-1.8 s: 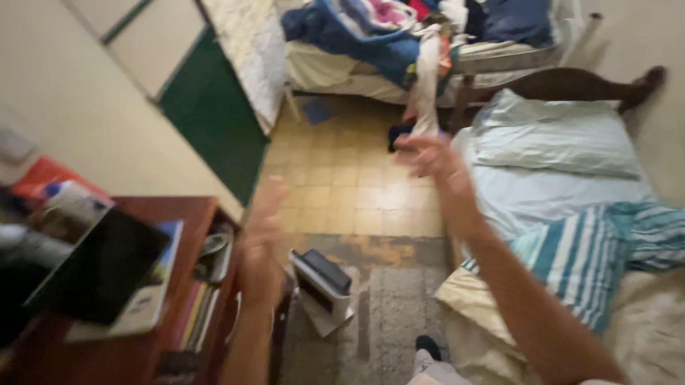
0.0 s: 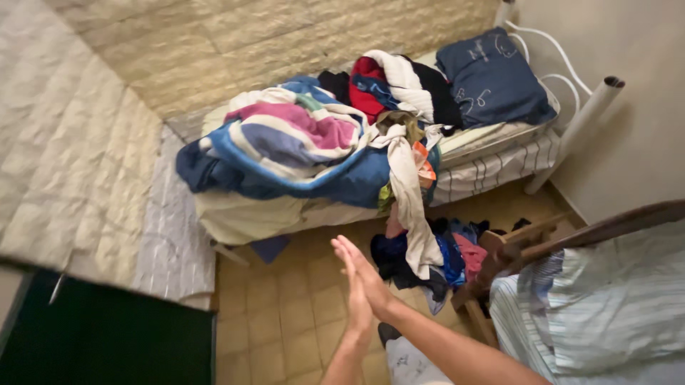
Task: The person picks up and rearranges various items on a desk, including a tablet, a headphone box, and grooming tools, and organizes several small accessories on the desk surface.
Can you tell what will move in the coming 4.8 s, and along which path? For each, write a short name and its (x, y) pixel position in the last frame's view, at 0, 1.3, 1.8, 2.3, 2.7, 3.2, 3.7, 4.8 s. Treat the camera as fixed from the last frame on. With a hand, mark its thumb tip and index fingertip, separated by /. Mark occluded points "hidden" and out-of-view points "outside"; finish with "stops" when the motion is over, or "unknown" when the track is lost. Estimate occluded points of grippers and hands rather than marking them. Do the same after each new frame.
left hand: (346, 272)/(339, 246) (369, 160)/(385, 151) (391, 199)/(398, 214) (339, 170)/(351, 166) (288, 149)/(295, 146) (338, 164)/(335, 176) (384, 296)/(384, 309) outside
right hand: (359, 251)/(343, 235) (376, 154)/(387, 148) (380, 187)/(396, 183) (337, 169)/(349, 163) (290, 154)/(301, 147) (340, 159)/(335, 166) (366, 276)/(387, 289) outside

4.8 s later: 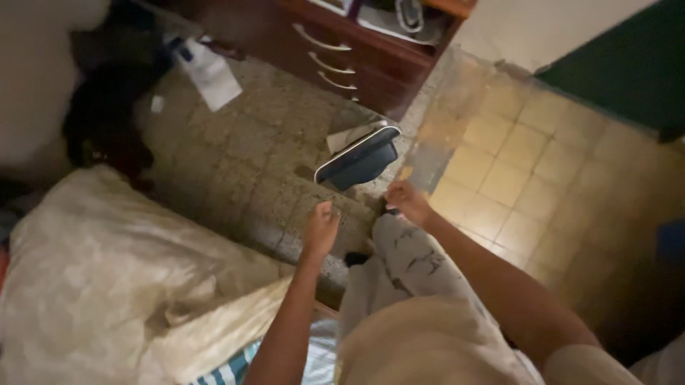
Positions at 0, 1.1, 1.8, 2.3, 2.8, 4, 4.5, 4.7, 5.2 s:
black and white space heater: (359, 157) (397, 169) (446, 170) (480, 121) (498, 91) (533, 57) outside stops
left hand: (337, 212)/(328, 201) (405, 163)/(396, 149) (470, 162)/(457, 150) (518, 114)/(500, 112) (524, 99)/(514, 101) (521, 83)/(512, 83) (477, 93)/(458, 91) (436, 83)/(417, 75) outside
right hand: (389, 199)/(389, 189) (420, 165)/(422, 164) (479, 171)/(481, 169) (510, 106)/(519, 100) (514, 73)/(515, 61) (520, 69)/(520, 54) (465, 89)/(459, 82) (438, 69)/(424, 65) outside

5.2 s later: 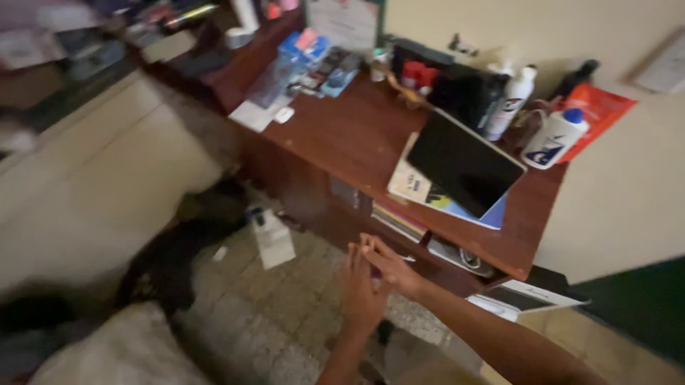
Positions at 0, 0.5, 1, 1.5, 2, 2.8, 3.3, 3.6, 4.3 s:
tablet with green cover: (464, 164) (464, 164) (474, 167) (537, 222) (677, 302) (526, 188) (510, 185) (509, 193) (513, 201)
spiral notebook with picture cover: (441, 192) (441, 192) (441, 192) (474, 190) (512, 196) (570, 216) stops
left hand: (396, 278)/(371, 244) (395, 176)/(391, 164) (418, 143)/(421, 148) (440, 192)/(453, 167) (479, 232)/(484, 190) (491, 151)/(489, 164) (480, 138)/(483, 153) (478, 143)/(482, 157) (474, 173)/(479, 184)
right hand: (370, 246)/(363, 237) (488, 205)/(495, 200) (523, 196)/(515, 194) (601, 252)/(600, 242) outside (577, 220)/(583, 206) (547, 272)/(567, 249) (524, 310)/(535, 282) (581, 199)/(590, 198)

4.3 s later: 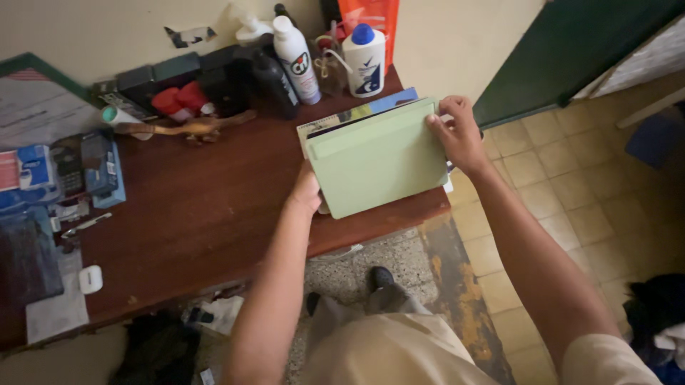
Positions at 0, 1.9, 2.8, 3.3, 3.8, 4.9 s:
tablet with green cover: (379, 158) hidden hidden hidden outside outside
purple tumbler with straw: outside outside outside outside outside (76, 201)
white lint roller: outside outside outside outside outside (105, 195)
left hand: (324, 151)/(337, 152) (70, 328)/(91, 285) outside outside outside (70, 226)/(37, 178)
right hand: (430, 118)/(435, 110) (110, 252)/(114, 228) outside outside outside (92, 204)/(112, 188)

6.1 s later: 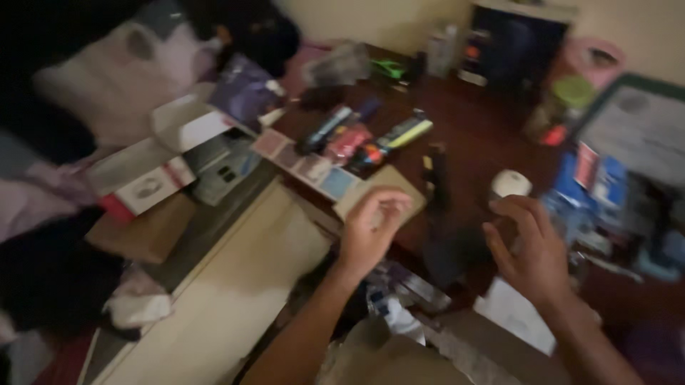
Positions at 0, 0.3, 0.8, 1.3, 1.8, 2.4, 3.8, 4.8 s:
dark blue headphone box: (244, 89) (244, 89) (248, 90) (194, 74) (193, 135) (182, 178) (376, 380) (417, 382)
left hand: (399, 207)/(403, 199) (262, 148)/(255, 144) (252, 120)/(238, 118) (200, 97)/(155, 67) (167, 157)/(120, 116) (191, 211)/(168, 195) outside/(346, 374) outside/(377, 383)
right hand: (487, 230)/(497, 206) (371, 216)/(366, 185) (305, 197)/(306, 171) (279, 127)/(278, 81) (253, 139)/(236, 96) (209, 241)/(179, 202) outside/(381, 338) outside

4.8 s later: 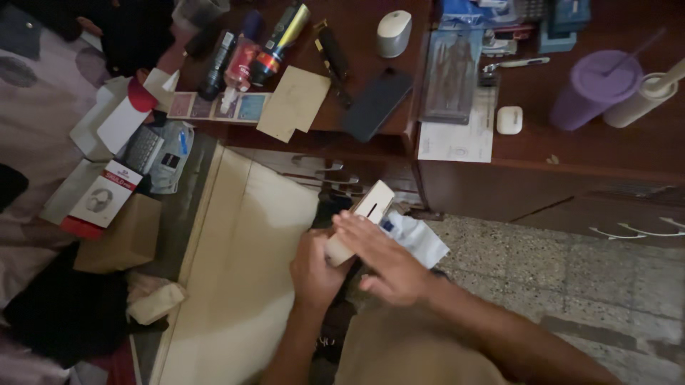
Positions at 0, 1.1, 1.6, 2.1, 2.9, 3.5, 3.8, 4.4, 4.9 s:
dark blue headphone box: (361, 219) (349, 155) (460, 7) (499, 44) outside outside stops
dark blue headphone box with hang tab: outside outside outside outside outside (291, 10) (376, 101) (608, 266) (647, 310)
left hand: (355, 249)/(331, 234) (326, 170)/(294, 135) outside outside outside (217, 18)/outside (335, 114)/(322, 32) (589, 317)/(656, 263) (661, 357)/outside
right hand: (369, 272)/(354, 221) (463, 132)/(464, 80) (493, 55)/(545, 1) (521, 105)/(580, 71) outside outside (392, 63)/(391, 16) (645, 335)/(669, 304) (651, 374)/outside

